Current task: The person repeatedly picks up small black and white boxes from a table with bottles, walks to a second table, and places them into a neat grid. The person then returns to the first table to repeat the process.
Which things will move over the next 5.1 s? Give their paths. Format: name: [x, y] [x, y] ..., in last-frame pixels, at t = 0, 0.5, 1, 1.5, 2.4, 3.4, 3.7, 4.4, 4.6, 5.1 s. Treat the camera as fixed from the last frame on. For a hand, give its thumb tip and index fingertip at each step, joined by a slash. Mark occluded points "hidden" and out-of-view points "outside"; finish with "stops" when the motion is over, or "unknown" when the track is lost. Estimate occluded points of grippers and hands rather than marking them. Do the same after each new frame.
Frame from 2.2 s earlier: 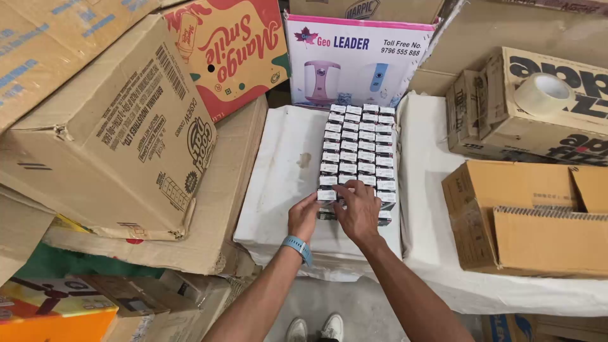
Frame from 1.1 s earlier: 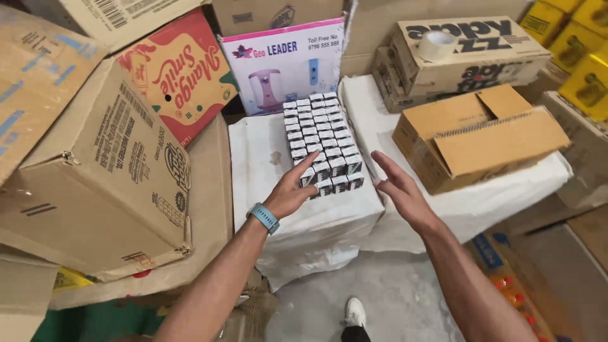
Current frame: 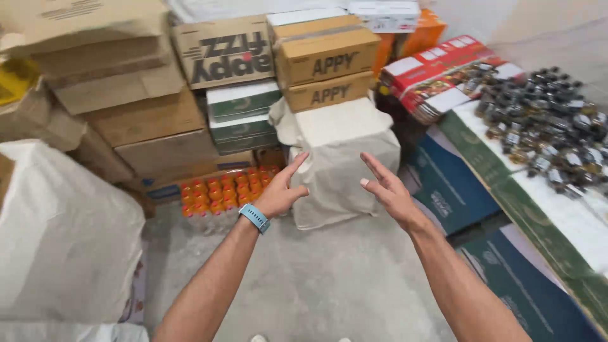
small black and white Appy carton: hidden [583, 192] [583, 192] [583, 192] [587, 206] [524, 135] [432, 142] [161, 235] [66, 283] outside
left hand: [307, 193]/[309, 152] [533, 190]/[553, 160] outside [594, 207]/[584, 191] [584, 201]/[566, 188] [517, 139]/[510, 124] [429, 147]/[418, 132] [162, 245]/[139, 235] [69, 293]/[39, 290] outside
right hand: [364, 184]/[363, 153] [593, 217]/[607, 193] outside [591, 209]/outside [585, 211]/[596, 213] [538, 143]/[539, 122] [443, 149]/[439, 128] [173, 241]/[153, 217] [79, 284]/[52, 265] outside

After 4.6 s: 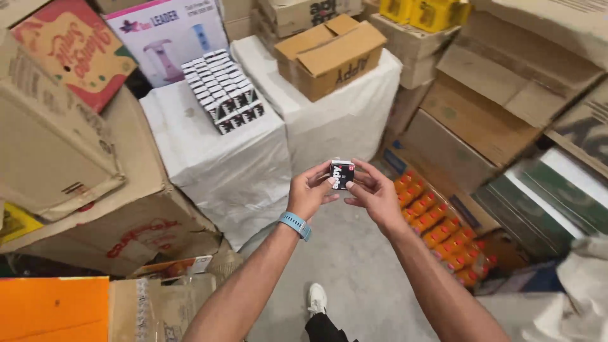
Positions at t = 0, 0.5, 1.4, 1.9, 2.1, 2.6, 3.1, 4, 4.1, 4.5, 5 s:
small black and white Appy carton: [342, 175] [257, 124] [221, 60] [222, 50] [222, 54] [220, 49] [220, 49] hidden hidden hidden hidden
left hand: [335, 180]/[330, 160] [255, 132]/[247, 119] [220, 65]/[213, 56] [221, 58]/[214, 50] [219, 58]/[213, 53] [211, 40]/[207, 27] [225, 56]/[232, 41] [444, 197]/[491, 178] [492, 248]/[553, 234] outside unknown
right hand: [347, 186]/[352, 159] [262, 127]/[261, 109] [228, 67]/[227, 54] [228, 57]/[227, 46] [230, 62]/[227, 50] [227, 27]/[229, 20] [255, 47]/[263, 37] [513, 266]/[560, 254] outside outside unknown

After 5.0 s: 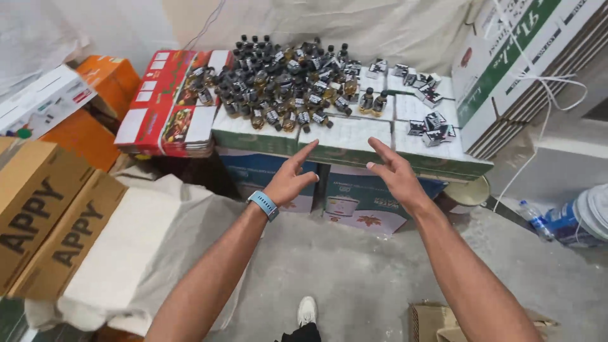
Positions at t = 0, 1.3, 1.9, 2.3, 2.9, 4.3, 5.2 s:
small black and white Appy carton: [416, 128] [412, 134] [400, 82] [378, 71] [297, 110] outside hidden
left hand: [317, 178]/[318, 141] [406, 139]/[397, 141] [406, 87]/[399, 75] [380, 73]/[374, 64] [294, 115]/[284, 105] unknown
right hand: [369, 165]/[371, 137] [415, 137]/[411, 125] [409, 70]/[409, 79] [389, 70]/[384, 52] [305, 110]/[295, 91] unknown

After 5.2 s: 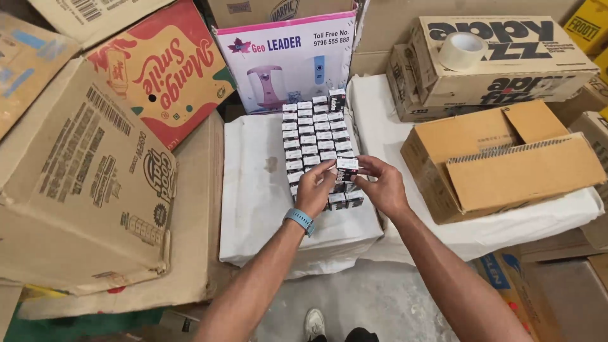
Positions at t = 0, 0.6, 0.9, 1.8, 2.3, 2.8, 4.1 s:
small black and white Appy carton: [347, 170] [341, 113] [334, 109] [339, 112] [339, 112] hidden hidden
left hand: [334, 169]/[334, 159] [329, 106]/[331, 108] [324, 106]/[325, 106] [338, 175]/[352, 152] [476, 313]/[519, 294] unknown
right hand: [355, 182]/[357, 157] [347, 125]/[349, 106] [342, 119]/[342, 100] [385, 192]/[394, 170] outside unknown

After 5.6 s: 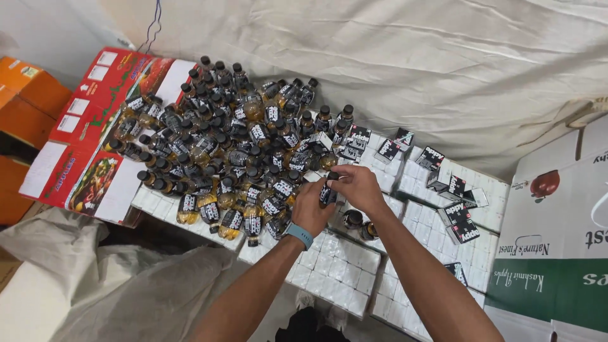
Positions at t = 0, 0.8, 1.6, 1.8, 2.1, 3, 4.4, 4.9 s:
small black and white Appy carton: [312, 177] [312, 177] [312, 177] [312, 177] [312, 177] [328, 173] outside outside
small Appy Fizz bottle with black cap: [329, 191] [305, 234] [314, 210] [321, 202] [320, 204] [316, 212] hidden hidden
left hand: [329, 202]/[322, 178] [308, 236]/[303, 217] [302, 214]/[303, 196] [317, 206]/[315, 183] [319, 207]/[316, 181] [321, 184]/[319, 158] outside outside
right hand: [329, 187]/[331, 170] [309, 231]/[299, 219] [319, 196]/[317, 185] [319, 186]/[320, 174] [320, 183]/[324, 180] [329, 186]/[330, 163] outside outside

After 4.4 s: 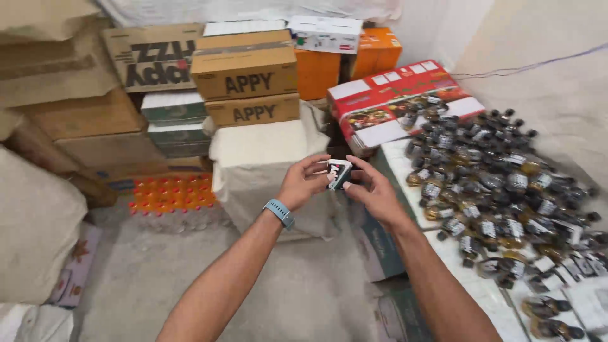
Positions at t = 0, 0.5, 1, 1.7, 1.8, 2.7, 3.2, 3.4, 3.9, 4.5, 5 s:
small black and white Appy carton: [338, 174] [99, 192] outside outside outside outside outside outside outside hidden hidden
left hand: [335, 178]/[329, 156] [96, 200]/[84, 181] outside outside outside outside outside outside outside outside [185, 241]/[214, 214]
right hand: [345, 187]/[349, 157] [101, 203]/[94, 174] outside outside outside outside outside outside outside [31, 223]/[54, 194] [232, 282]/[260, 255]

